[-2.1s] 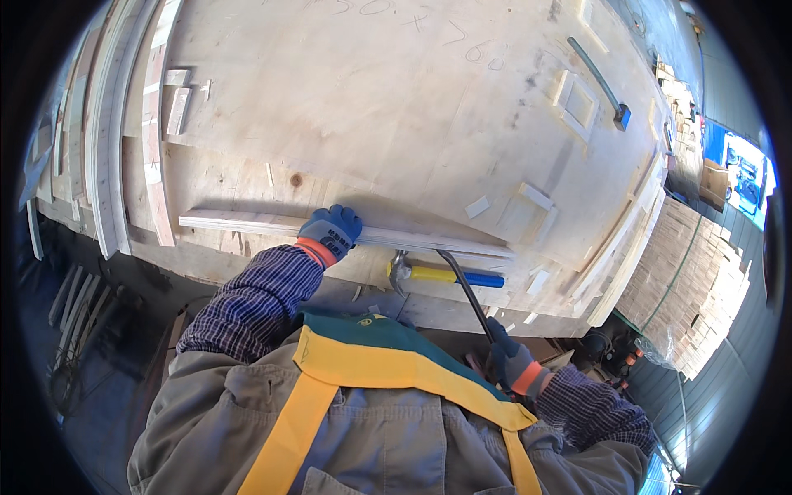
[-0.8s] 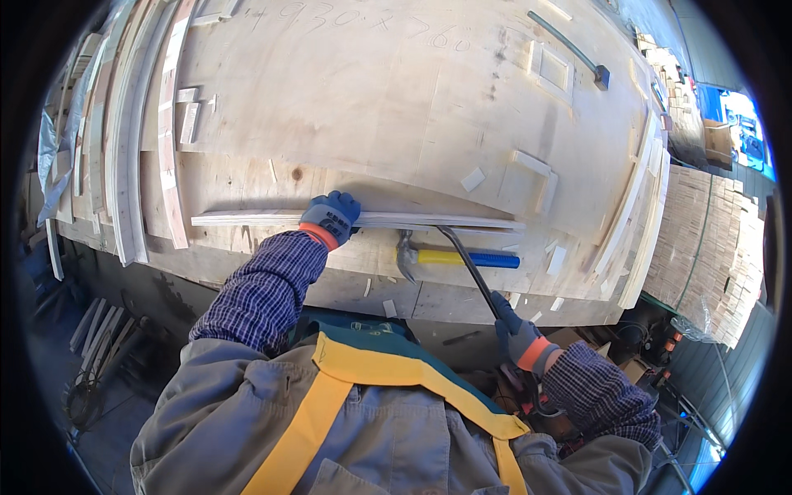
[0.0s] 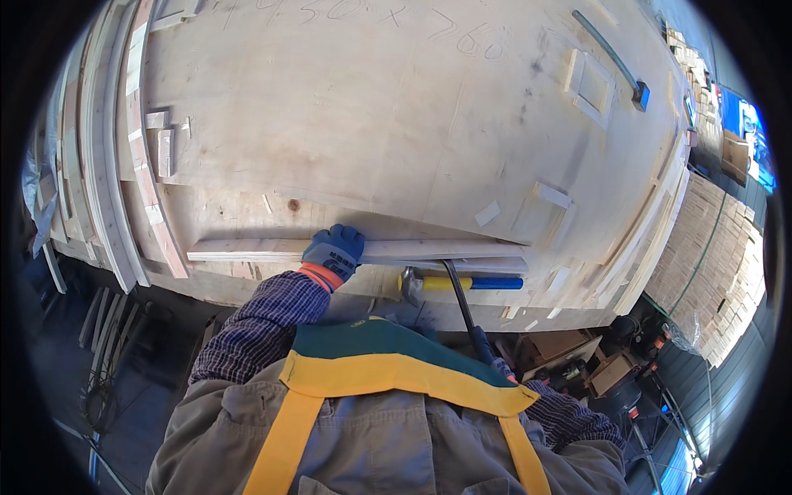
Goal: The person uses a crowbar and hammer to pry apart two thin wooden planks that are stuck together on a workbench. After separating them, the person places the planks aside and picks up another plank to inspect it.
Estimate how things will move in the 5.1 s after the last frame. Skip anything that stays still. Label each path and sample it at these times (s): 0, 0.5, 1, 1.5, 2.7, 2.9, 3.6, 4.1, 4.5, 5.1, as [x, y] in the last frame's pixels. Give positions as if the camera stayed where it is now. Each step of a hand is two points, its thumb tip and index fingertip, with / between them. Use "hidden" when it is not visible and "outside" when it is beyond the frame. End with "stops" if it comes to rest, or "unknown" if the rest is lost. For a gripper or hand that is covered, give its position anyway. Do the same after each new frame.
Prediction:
black metal crowbar: [464, 307] [457, 300] [479, 301] [478, 289] [486, 303] [489, 299] [493, 297] [480, 304] [460, 304] [496, 289]
thin wooden plank with staples: [369, 247] [372, 237] [386, 235] [400, 229] [403, 230] [401, 231] [399, 240] [400, 245] [404, 240] [400, 237]
thin pale wooden plank: [371, 259] [373, 247] [385, 245] [399, 241] [402, 237] [401, 237] [399, 247] [400, 253] [402, 249] [399, 244]
left hand: [351, 258]/[352, 240] [352, 251]/[350, 228] [356, 250]/[358, 222] [375, 244]/[376, 217] [383, 241]/[379, 223] [383, 241]/[379, 224] [382, 250]/[377, 233] [377, 255]/[373, 239] [377, 250]/[370, 234] [382, 246]/[374, 230]
right hand: [468, 358]/[474, 327] [462, 349]/[470, 318] [477, 346]/[485, 321] [469, 328]/[483, 307] [501, 345]/[504, 323] [505, 344]/[507, 321] [518, 345]/[515, 319] [501, 358]/[500, 329] [463, 355]/[472, 330] [523, 328]/[519, 302]

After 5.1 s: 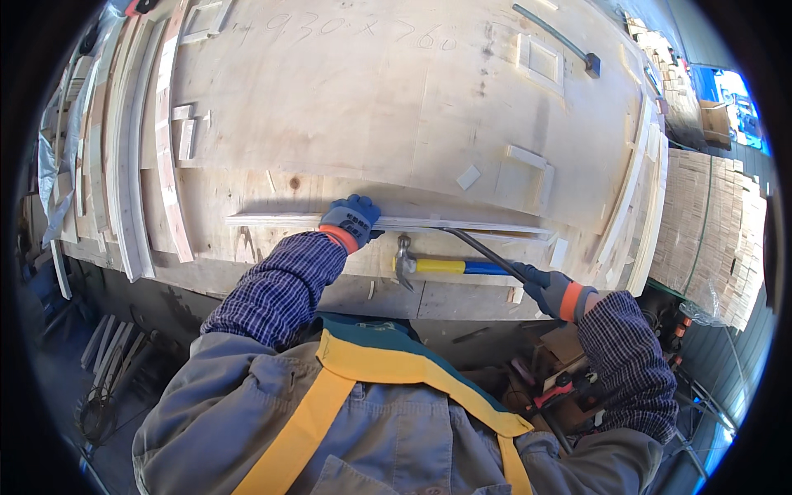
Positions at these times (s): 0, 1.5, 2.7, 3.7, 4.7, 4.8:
black metal crowbar: [491, 255] [464, 271] [441, 263] [414, 275] [414, 264] [414, 263]
left hand: [377, 230]/[369, 216] [384, 234]/[374, 216] [312, 229]/[305, 206] [308, 232]/[298, 213] [314, 228]/[305, 210] [314, 229]/[305, 211]
right hand: [526, 289]/[517, 266] [488, 329]/[490, 300] [480, 313]/[477, 283] [431, 325]/[435, 297] [451, 312]/[449, 284] [449, 312]/[447, 285]

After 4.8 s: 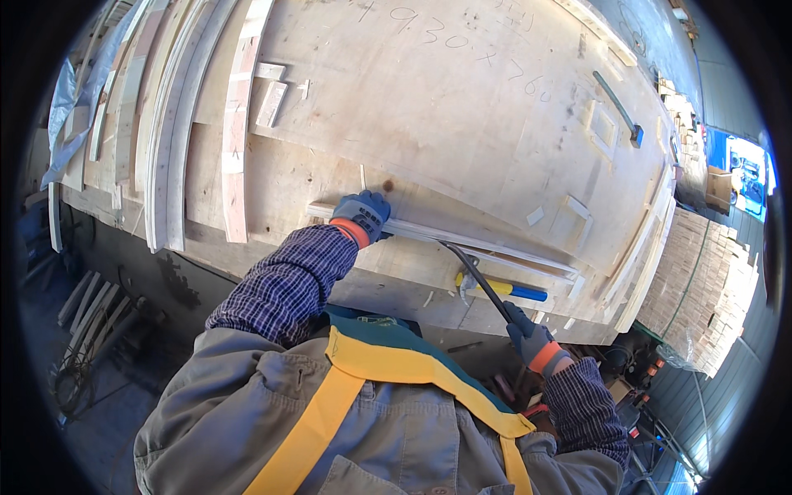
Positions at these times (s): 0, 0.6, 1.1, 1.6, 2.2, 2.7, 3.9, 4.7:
black metal crowbar: [483, 282] [466, 287] [443, 292] [472, 278] [474, 279] [466, 284] [465, 276] [459, 275]
right hand: [510, 328]/[507, 305] [490, 337]/[490, 310] [449, 349]/[457, 323] [493, 323]/[493, 300] [501, 326]/[500, 302] [493, 327]/[490, 304] [492, 329]/[492, 305] [490, 323]/[488, 299]

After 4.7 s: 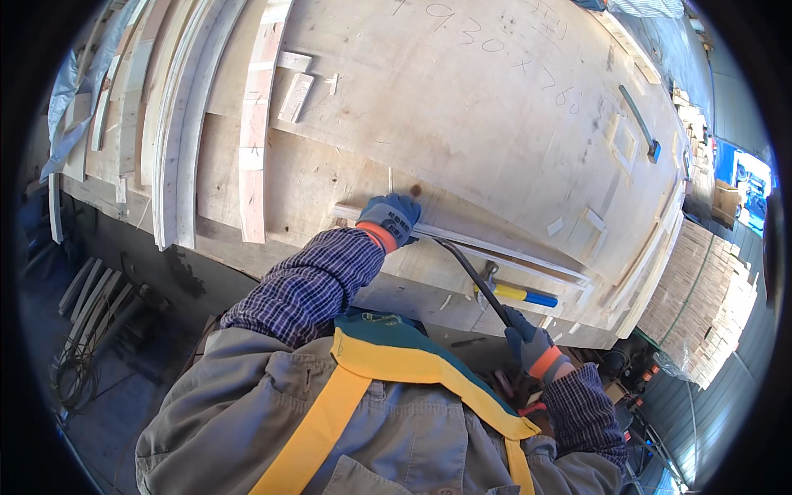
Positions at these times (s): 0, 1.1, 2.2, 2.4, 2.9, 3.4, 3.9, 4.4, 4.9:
black metal crowbar: [479, 281] [471, 309] [489, 309] [531, 317] [597, 255] [625, 473] stops
thin wooden plank with staples: [470, 241] [471, 242] [501, 242] [512, 250] [574, 190] [682, 230] [700, 257] [709, 261] [712, 349]
thin pale wooden plank: [470, 252] [470, 253] [494, 259] [500, 268] [560, 216] [667, 246] [679, 272] [693, 277] [703, 355]
left hand: [410, 233]/[407, 211] [407, 231]/[411, 223] [416, 219]/[397, 212] [408, 231]/[387, 225] [385, 287]/[371, 276] [468, 329]/[458, 312] [491, 340]/[495, 315] [506, 364]/[504, 335] [535, 393]/[565, 354]
right hand: [508, 331]/[507, 308] [487, 351]/[489, 327] [479, 359]/[490, 345] [507, 347]/[518, 339] [550, 244]/[555, 244] [487, 305]/[521, 268] [519, 335]/[549, 302] [653, 340]/[666, 305] [720, 359]/[735, 321]

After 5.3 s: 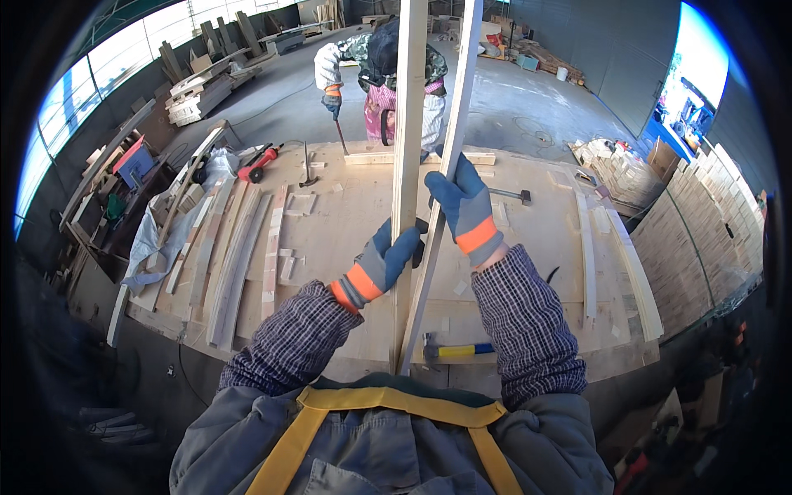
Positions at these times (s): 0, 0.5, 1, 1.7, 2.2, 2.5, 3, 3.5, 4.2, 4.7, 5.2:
thin wooden plank with staples: [407, 155] [390, 195] [366, 191] [454, 168] [402, 197] [378, 198] [371, 188] [379, 217] [367, 179] [374, 191] [275, 224]
thin pale wooden plank: [447, 173] [453, 207] [451, 208] [442, 210] [447, 211] [444, 209] [381, 185] [409, 220] [416, 177] [404, 205] [323, 220]
left hand: [416, 229]/[422, 225] [399, 220]/[412, 226] [376, 217]/[392, 221] [443, 235]/[428, 225] [416, 243]/[405, 241] [402, 243]/[389, 244] [388, 205]/[382, 209] [386, 176]/[396, 187] [382, 281]/[383, 265] [330, 278]/[324, 217] [264, 180]/[274, 163]
right hand: [428, 176]/[439, 147] [445, 170]/[445, 154] [447, 167]/[447, 150] [441, 158]/[445, 149] [442, 187]/[442, 180] [437, 184]/[438, 180] [420, 213]/[426, 199] [407, 217]/[423, 204] [391, 235]/[396, 211] [367, 241]/[388, 207] [311, 270]/[326, 206]

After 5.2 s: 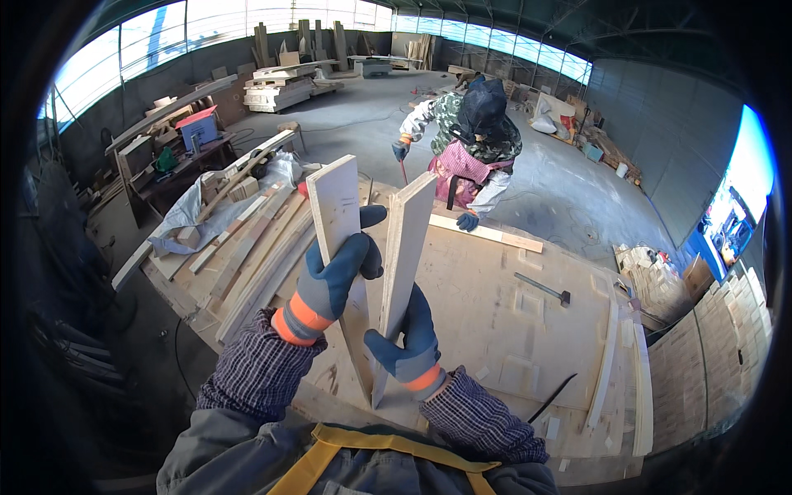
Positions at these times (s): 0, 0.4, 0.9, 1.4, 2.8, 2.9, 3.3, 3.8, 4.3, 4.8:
thin wooden plank with staples: [348, 278] [322, 262] [324, 281] [281, 298] [386, 373] stops
thin pale wooden plank: [397, 291] [389, 265] [446, 305] [517, 353] [520, 395] [509, 389] [443, 400] [365, 356] [283, 295] [287, 290]
left hand: [356, 237]/[368, 218] [322, 197]/[330, 190] [311, 185]/[317, 174] [223, 207]/[236, 194] [316, 382]/[331, 393] [332, 394]/[339, 408] [329, 403]/[322, 369] [253, 382]/[255, 371] [253, 365]/[255, 365] [255, 351]/[253, 345]
right hand: [369, 335]/[404, 278] [356, 320]/[374, 282] [420, 307]/[432, 269] [556, 306]/[555, 288] [612, 407]/[606, 392] [602, 398]/[596, 382] [551, 389]/[540, 374] [425, 345]/[424, 337] [386, 372]/[384, 371] [369, 385]/[372, 385]

